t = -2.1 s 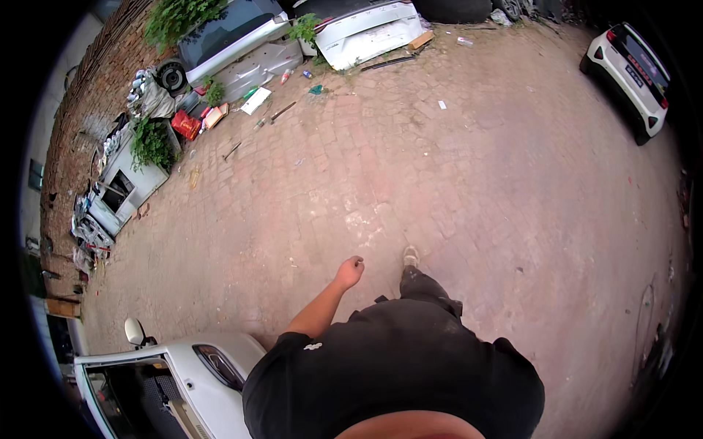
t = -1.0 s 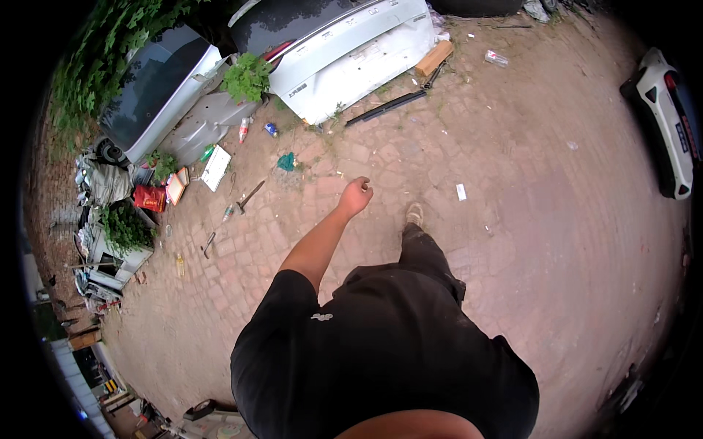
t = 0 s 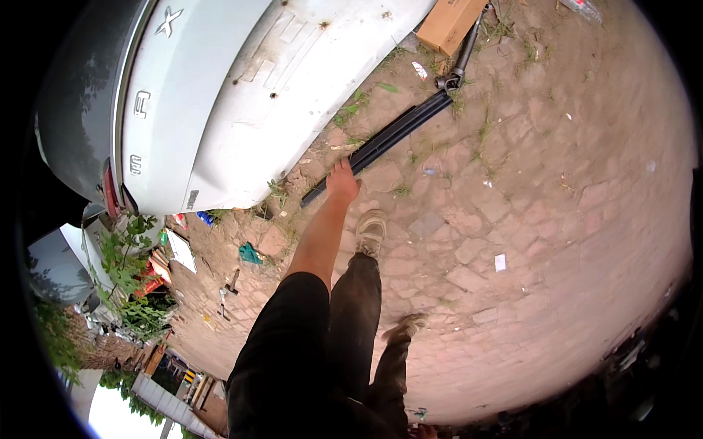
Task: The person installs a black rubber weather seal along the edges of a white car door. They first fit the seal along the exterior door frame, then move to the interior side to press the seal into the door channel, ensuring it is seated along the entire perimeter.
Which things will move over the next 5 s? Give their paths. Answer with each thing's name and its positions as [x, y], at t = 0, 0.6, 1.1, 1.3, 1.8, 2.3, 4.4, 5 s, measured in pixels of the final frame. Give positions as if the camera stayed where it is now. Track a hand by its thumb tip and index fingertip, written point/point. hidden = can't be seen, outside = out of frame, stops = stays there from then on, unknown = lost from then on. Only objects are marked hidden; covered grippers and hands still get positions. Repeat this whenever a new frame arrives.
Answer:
black window seal strip with notched end: [380, 144] [389, 170] [482, 287] [514, 335] [603, 326] [539, 404] outside outside
thin black rubber seal strip: [384, 142] [392, 168] [483, 286] [514, 335] [603, 326] [539, 404] outside outside
black rubber seal strip: [384, 142] [392, 168] [483, 286] [514, 335] [603, 326] [539, 404] outside outside
left hand: [358, 181]/[343, 158] [359, 223]/[350, 212] [345, 356]/[331, 346] [496, 324]/[488, 311] [608, 329]/[612, 320] [550, 402]/[551, 399] outside outside
right hand: [418, 421]/[416, 421] [443, 410]/[442, 410] [504, 371]/[499, 372] [530, 377]/[523, 373] [488, 395]/[485, 390] [507, 407]/[506, 402] outside outside

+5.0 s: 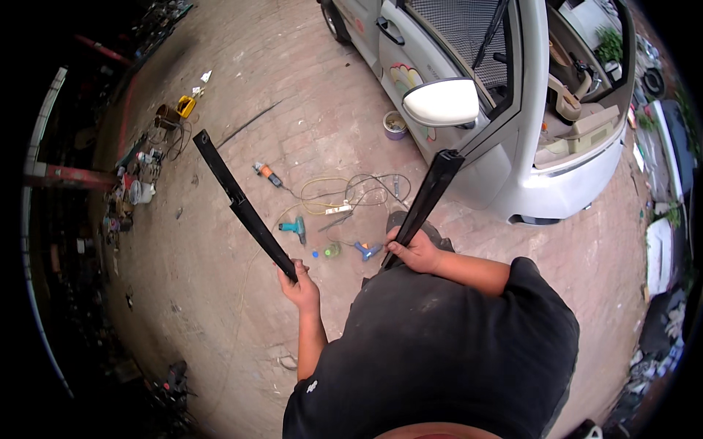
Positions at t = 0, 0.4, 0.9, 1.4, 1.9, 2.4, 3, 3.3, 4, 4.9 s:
black window seal strip with notched end: [253, 223] [262, 131] [325, 76] [354, 64] [379, 55] [389, 54] [387, 49] [385, 46] [393, 46] [388, 57]
thin black rubber seal strip: [418, 213] [369, 129] [385, 83] [382, 108] [402, 109] [414, 116] [390, 73] [383, 69] [395, 71] [402, 86]
black rubber seal strip: [418, 213] [369, 129] [385, 83] [382, 108] [402, 109] [414, 116] [390, 73] [383, 69] [395, 71] [402, 86]
left hand: [299, 262]/[294, 259] [285, 178]/[281, 177] [302, 100]/[301, 96] [318, 58]/[327, 50] [344, 45]/[356, 32] [361, 42]/[363, 32] [366, 40]/[370, 31] [364, 37]/[369, 28] [371, 35]/[378, 24] [369, 46]/[381, 37]
right hand: [389, 245]/[388, 246] [353, 153]/[354, 155] [353, 87]/[354, 94] [354, 75]/[345, 91] [383, 80]/[382, 83] [401, 87]/[408, 88] [389, 56]/[395, 56] [384, 52]/[390, 54] [394, 54]/[401, 57] [399, 66]/[405, 67]

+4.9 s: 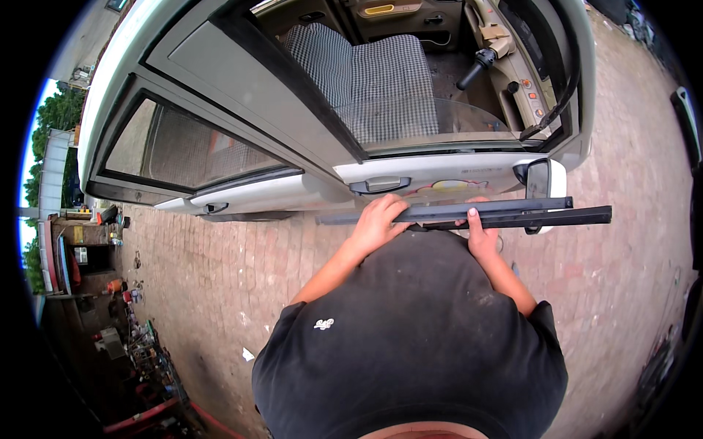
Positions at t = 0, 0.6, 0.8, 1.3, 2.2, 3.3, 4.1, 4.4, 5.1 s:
black window seal strip with notched end: [442, 212] [441, 211] [440, 209] [446, 207] [420, 203] [427, 201] [450, 191] [461, 202] [455, 190]
left hand: [408, 224]/[406, 206] [407, 222]/[407, 203] [408, 222]/[408, 202] [403, 220]/[408, 199] [393, 215]/[388, 221] [399, 218]/[401, 196] [408, 212]/[418, 193] [423, 214]/[436, 197] [412, 216]/[418, 198]
right hand: [470, 210]/[468, 202] [474, 208]/[470, 201] [474, 206]/[471, 200] [472, 206]/[469, 209] [485, 208]/[480, 203] [481, 211]/[485, 195] [485, 210]/[479, 180] [476, 215]/[477, 177] [485, 218]/[480, 185]

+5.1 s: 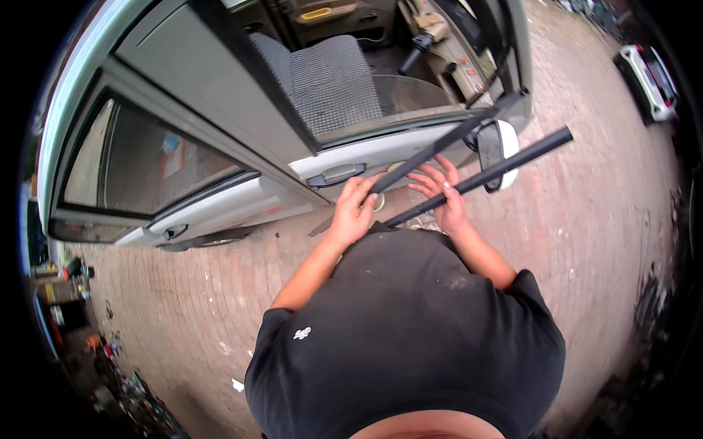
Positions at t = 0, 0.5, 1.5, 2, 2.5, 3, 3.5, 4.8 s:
black window seal strip with notched end: [412, 164] [428, 164] [398, 172] [396, 174] [399, 178] [436, 151] [433, 156] [382, 156]
thin black rubber seal strip: [472, 182] [477, 173] [472, 166] [473, 168] [475, 173] [466, 172] [468, 168] [481, 190]
black rubber seal strip: [472, 182] [477, 173] [472, 166] [473, 168] [475, 173] [466, 172] [468, 168] [481, 190]
left hand: [375, 196]/[378, 178] [381, 198]/[384, 182] [373, 189]/[384, 176] [362, 193]/[380, 178] [368, 195]/[381, 181] [389, 196]/[394, 178] [386, 196]/[391, 177] [365, 167]/[368, 158]
right hand: [447, 182]/[436, 155] [460, 171]/[447, 164] [452, 157]/[441, 143] [449, 163]/[438, 143] [458, 165]/[447, 149] [429, 175]/[426, 171] [432, 170]/[429, 165] [458, 180]/[455, 176]

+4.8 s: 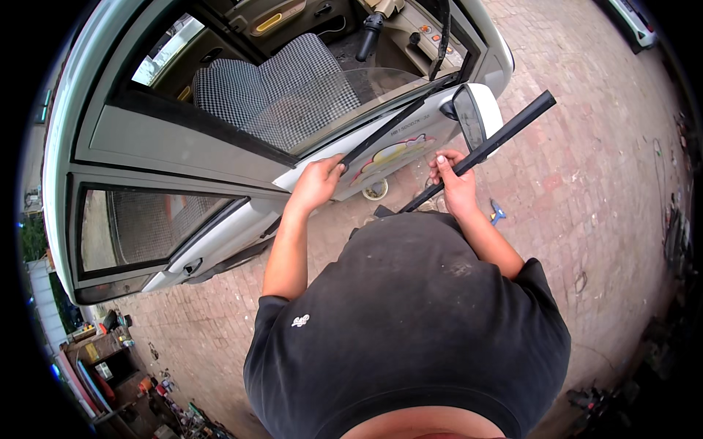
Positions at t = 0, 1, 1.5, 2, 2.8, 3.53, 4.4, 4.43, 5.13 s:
black window seal strip with notched end: [357, 151] [260, 212] [360, 172] [455, 137] [459, 143] [460, 138] [447, 146] [449, 145] [423, 125]
thin black rubber seal strip: [467, 162] [457, 163] [446, 150] [447, 133] [384, 140] [407, 156] [410, 147] [413, 144] [406, 108]
black rubber seal strip: [467, 162] [457, 163] [446, 150] [447, 134] [459, 145] [460, 141] [448, 147] [449, 146] [424, 128]
left hand: [343, 168]/[344, 157] [338, 180]/[327, 174] [368, 170]/[367, 161] [392, 202]/[387, 193] [343, 191]/[342, 176] [360, 208]/[370, 204] [364, 194]/[371, 185] [365, 194]/[372, 184] [397, 180]/[398, 161]
right hand: [440, 158]/[437, 153] [439, 156]/[428, 154] [433, 146]/[408, 128] [458, 137]/[444, 131] [442, 128]/[435, 121] [439, 130]/[431, 127] [443, 124]/[433, 117] [442, 124]/[432, 118] [393, 138]/[387, 123]

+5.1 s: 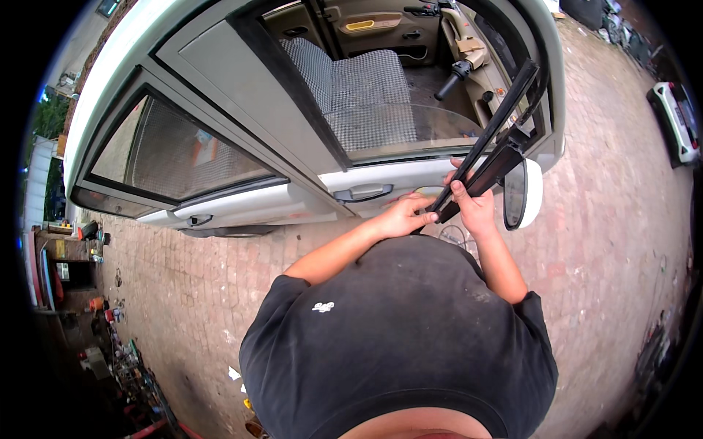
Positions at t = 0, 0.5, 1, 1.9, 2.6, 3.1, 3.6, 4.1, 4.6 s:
black window seal strip with notched end: [481, 180] [471, 178] [466, 192] [515, 195] [498, 166] [573, 230] [560, 240] [541, 235] [553, 239]
thin black rubber seal strip: [470, 159] [457, 159] [454, 160] [508, 180] [502, 166] [573, 230] [560, 240] [542, 238] [553, 243]
black rubber seal strip: [481, 182] [471, 180] [467, 196] [509, 203] [461, 202] [396, 168] [414, 165] [422, 156] [418, 160]
left hand: [437, 218]/[442, 202] [430, 219]/[437, 214] [421, 199]/[416, 167] [440, 217]/[426, 166] [402, 217]/[407, 199] [354, 196]/[350, 184] [379, 178]/[376, 167] stops
right hand: [453, 181]/[451, 165] [444, 185]/[442, 166] [446, 198]/[449, 178] [505, 197]/[500, 169] [547, 197]/[540, 166] [596, 224]/[577, 228] [561, 227]/[547, 237] [524, 224]/[514, 232] [525, 222]/[516, 231]

